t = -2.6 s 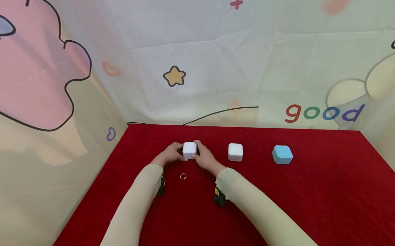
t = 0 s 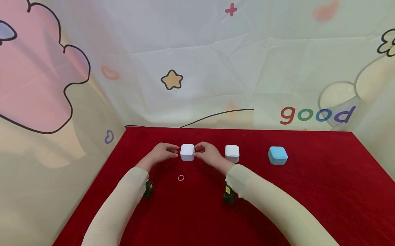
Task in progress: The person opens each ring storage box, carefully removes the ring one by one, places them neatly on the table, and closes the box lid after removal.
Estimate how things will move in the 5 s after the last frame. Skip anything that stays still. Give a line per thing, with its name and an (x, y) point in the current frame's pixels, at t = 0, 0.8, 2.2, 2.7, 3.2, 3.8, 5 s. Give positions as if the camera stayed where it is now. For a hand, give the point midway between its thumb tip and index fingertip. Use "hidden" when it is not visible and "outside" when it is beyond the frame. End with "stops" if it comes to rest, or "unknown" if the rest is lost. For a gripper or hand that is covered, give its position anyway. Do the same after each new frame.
left hand: (182, 150) (181, 148) (202, 153) (211, 153) (220, 150) (224, 149) (228, 150)
right hand: (197, 149) (204, 151) (227, 154) (236, 153) (241, 150) (241, 146) (237, 147)

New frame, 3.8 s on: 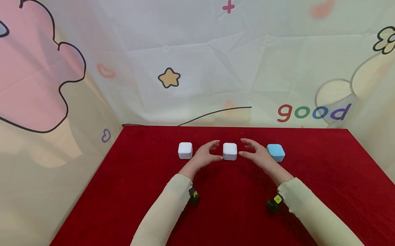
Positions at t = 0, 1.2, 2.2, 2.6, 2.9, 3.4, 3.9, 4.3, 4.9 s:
right hand: (239, 144) (235, 145) (230, 147) (229, 147) (230, 147) (230, 147) (229, 146) stops

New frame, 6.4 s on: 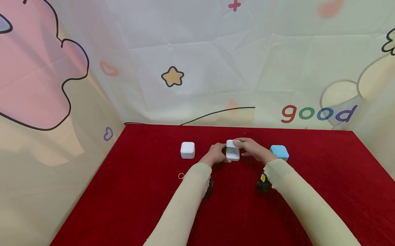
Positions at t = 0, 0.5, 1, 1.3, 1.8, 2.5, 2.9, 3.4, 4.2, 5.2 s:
right hand: (233, 140) (233, 139) (233, 139) (232, 139) (233, 138) (238, 135) (242, 136) (245, 139) (238, 147) (235, 150)

